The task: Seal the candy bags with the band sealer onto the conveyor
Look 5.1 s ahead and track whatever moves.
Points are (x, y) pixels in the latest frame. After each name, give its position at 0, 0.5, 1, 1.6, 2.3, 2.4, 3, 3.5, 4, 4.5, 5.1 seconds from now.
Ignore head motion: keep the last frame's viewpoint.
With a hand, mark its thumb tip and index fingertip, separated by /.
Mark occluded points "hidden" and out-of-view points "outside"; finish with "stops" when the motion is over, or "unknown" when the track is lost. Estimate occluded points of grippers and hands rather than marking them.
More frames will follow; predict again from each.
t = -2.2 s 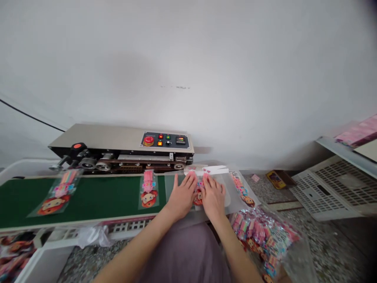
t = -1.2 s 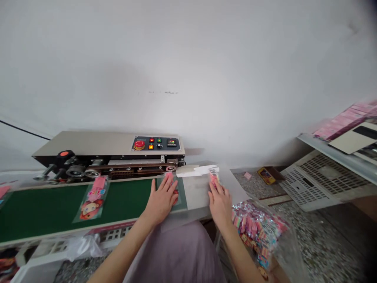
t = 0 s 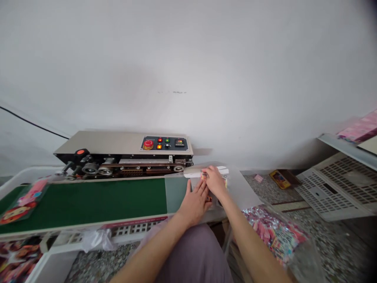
colorful cartoon candy bag: (205, 187) (197, 188) (167, 189) (95, 194) hidden hidden hidden hidden hidden hidden hidden
colorful cartoon candy bag: hidden (219, 189) (193, 190) (175, 192) (121, 217) hidden hidden hidden hidden hidden hidden
bunch of candy bags: (264, 226) (264, 226) (264, 226) (264, 226) (264, 226) (264, 226) (264, 226) (264, 226) (262, 232) (263, 235) (262, 238)
left hand: (213, 201)/(211, 185) (206, 199)/(205, 184) (174, 198)/(175, 185) (181, 279)/(188, 253) outside/(210, 271) outside (263, 276)/(268, 277) (262, 271)/(265, 272) (247, 222)/(253, 209) (251, 218)/(251, 211) (251, 230)/(253, 220)
right hand: (210, 175)/(202, 172) (222, 191)/(221, 182) (194, 191)/(194, 179) (170, 191)/(173, 178) (270, 279)/(258, 264) outside/(264, 266) (281, 248)/(280, 226) (283, 246)/(278, 236) (275, 235)/(266, 228) (272, 229)/(263, 218) (270, 236)/(260, 224)

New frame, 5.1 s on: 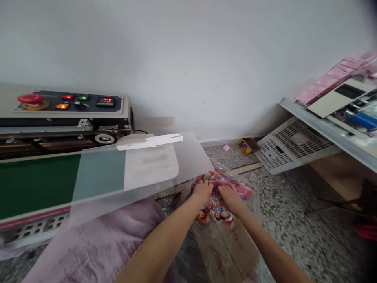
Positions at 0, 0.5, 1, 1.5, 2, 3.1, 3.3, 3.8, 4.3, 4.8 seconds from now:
bunch of candy bags: (214, 202) (218, 198) (220, 201) (232, 216) (116, 151) (162, 155) (161, 157) (151, 154) (157, 156) (157, 156)
pink cartoon candy bag: hidden hidden hidden hidden hidden hidden hidden (123, 164) (108, 166) (50, 174)
left hand: (207, 196)/(210, 187) (207, 187)/(211, 186) (213, 185)/(219, 183) (214, 177)/(222, 174) (106, 130)/(127, 126) (128, 143)/(130, 139) (128, 157)/(125, 155) (115, 155)/(118, 149) (120, 174)/(127, 156) (99, 167)/(108, 159)
right hand: (224, 198)/(217, 190) (221, 190)/(214, 186) (227, 188)/(223, 185) (237, 178)/(232, 176) (149, 126)/(143, 128) (174, 140)/(167, 128) (171, 138)/(167, 126) (158, 143)/(161, 133) (126, 166)/(127, 149) (114, 165)/(121, 150)

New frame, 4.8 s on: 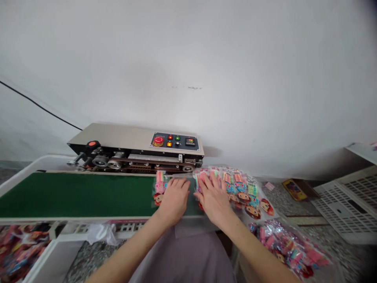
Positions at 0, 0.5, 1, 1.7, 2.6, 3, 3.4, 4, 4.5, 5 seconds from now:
colorful cartoon candy bag: hidden hidden (197, 191) (191, 191) (92, 189) (92, 189) hidden hidden hidden hidden
pink cartoon candy bag: hidden hidden hidden (201, 193) (193, 191) (164, 190) (164, 190) (164, 190) hidden hidden
pink cartoon candy bag: hidden hidden hidden hidden (203, 193) (197, 194) (188, 191) (121, 189) (121, 189) hidden
pink cartoon candy bag: hidden hidden hidden hidden hidden hidden (199, 197) (192, 192) (138, 191) (138, 191)
pink cartoon candy bag: hidden hidden hidden hidden hidden hidden hidden (200, 196) (195, 195) (191, 192)
left hand: (187, 190)/(189, 184) (196, 184)/(195, 183) (194, 183)/(194, 176) (196, 200)/(195, 183) (197, 200)/(201, 183) (197, 200)/(200, 186) (192, 196)/(192, 180) (196, 200)/(197, 184) (198, 198)/(200, 185) (191, 196)/(192, 182)
right hand: (195, 191)/(198, 179) (203, 185)/(203, 178) (204, 190)/(205, 177) (197, 192)/(203, 178) (207, 188)/(208, 179) (206, 188)/(207, 179) (199, 188)/(197, 178) (205, 191)/(203, 180) (208, 191)/(206, 186) (200, 191)/(202, 179)

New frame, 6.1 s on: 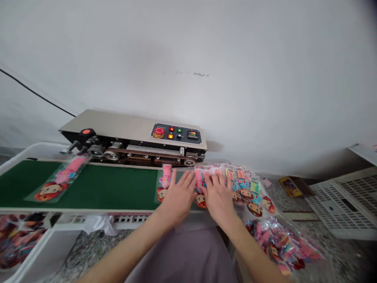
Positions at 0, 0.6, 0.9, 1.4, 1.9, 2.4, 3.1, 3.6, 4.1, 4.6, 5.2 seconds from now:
pink cartoon candy bag: (200, 189) (200, 189) (200, 189) (199, 189) (191, 186) (133, 184) (133, 184) hidden hidden hidden hidden
pink cartoon candy bag: hidden (212, 196) (212, 196) (212, 196) (208, 190) (200, 187) (127, 183) (127, 183) hidden hidden hidden
pink cartoon candy bag: hidden hidden hidden hidden hidden (215, 187) (210, 187) (188, 186) (129, 182) (129, 182) hidden
pink cartoon candy bag: hidden hidden hidden hidden hidden hidden hidden (205, 187) (198, 186) (159, 183) (159, 183)
blue cartoon candy bag: hidden hidden hidden hidden hidden hidden hidden hidden (209, 190) (201, 188) (168, 182)
left hand: (197, 192)/(197, 179) (203, 200)/(205, 182) (203, 199)/(205, 181) (201, 197)/(204, 181) (194, 194)/(194, 179) (206, 199)/(206, 182) (217, 197)/(218, 182) (187, 189)/(195, 182) (206, 193)/(208, 178) (193, 191)/(199, 179) (198, 191)/(195, 177)
right hand: (203, 185)/(205, 174) (203, 172)/(196, 169) (204, 171)/(196, 169) (204, 172)/(196, 170) (212, 181)/(208, 173) (216, 184)/(214, 174) (225, 188)/(221, 178) (204, 192)/(204, 179) (216, 188)/(214, 178) (211, 186)/(203, 175) (217, 185)/(215, 175)

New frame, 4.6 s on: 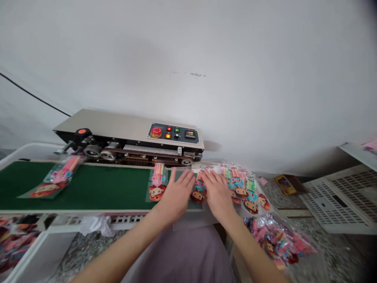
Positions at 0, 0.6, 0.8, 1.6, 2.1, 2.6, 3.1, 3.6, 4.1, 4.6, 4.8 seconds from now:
blue cartoon candy bag: (199, 187) (166, 182) (166, 182) (166, 182) hidden hidden hidden hidden hidden hidden hidden
pink cartoon candy bag: hidden (198, 186) (197, 186) (115, 181) (115, 181) hidden hidden hidden hidden hidden hidden
blue cartoon candy bag: hidden hidden hidden (205, 184) (205, 185) (187, 186) (126, 184) (126, 184) hidden hidden hidden
blue and green cartoon candy bag: hidden hidden hidden hidden (217, 186) (203, 188) (197, 187) (152, 182) (152, 182) (152, 182) hidden
pink cartoon candy bag: hidden hidden hidden hidden hidden hidden (218, 183) (206, 186) (184, 184) (124, 183) (124, 183)
blue and green cartoon candy bag: hidden hidden hidden (250, 194) (250, 194) (250, 194) (250, 194) (250, 194) (250, 194) (208, 189) (199, 183)
left hand: (191, 190)/(196, 178) (196, 189)/(193, 176) (206, 193)/(205, 179) (206, 196)/(207, 181) (208, 195)/(208, 180) (191, 191)/(194, 178) (209, 195)/(208, 181) (204, 190)/(206, 178) (188, 190)/(191, 179) (215, 198)/(214, 183) (207, 194)/(206, 180)
right hand: (209, 185)/(201, 174) (214, 183)/(213, 174) (218, 186)/(220, 174) (211, 171)/(206, 168) (223, 179)/(219, 171) (207, 189)/(204, 177) (220, 185)/(221, 174) (221, 183)/(223, 172) (216, 190)/(222, 179) (232, 183)/(235, 172) (217, 186)/(221, 175)

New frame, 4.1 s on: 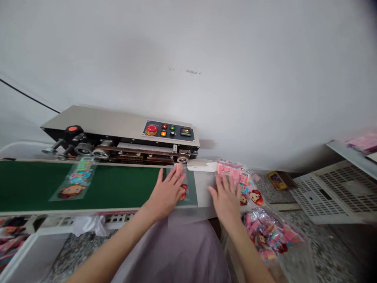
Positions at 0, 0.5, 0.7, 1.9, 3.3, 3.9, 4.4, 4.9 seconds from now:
pink cartoon candy bag: (180, 182) (120, 182) (120, 182) hidden hidden hidden hidden hidden
blue and green cartoon candy bag: (243, 188) (204, 185) (195, 180) (64, 178) hidden hidden hidden hidden
pink cartoon candy bag: hidden (223, 181) (220, 179) (169, 178) hidden hidden hidden hidden
pink cartoon candy bag: hidden hidden hidden (202, 176) (179, 180) (102, 181) (102, 181) hidden
pink cartoon candy bag: hidden hidden hidden hidden (197, 182) (194, 185) (157, 178) (157, 178)
pink cartoon candy bag: hidden hidden hidden hidden hidden (209, 188) (198, 188) (199, 189)
left hand: (184, 188)/(187, 177) (211, 194)/(210, 180) (203, 191)/(202, 177) (183, 186)/(182, 173) (185, 189)/(184, 176) (195, 190)/(199, 176) (182, 185)/(186, 175) (199, 192)/(203, 179)
right hand: (212, 187)/(217, 177) (228, 180)/(230, 169) (213, 183)/(216, 173) (195, 179)/(203, 170) (198, 183)/(195, 172) (211, 184)/(211, 173) (202, 183)/(203, 171) (207, 187)/(210, 174)

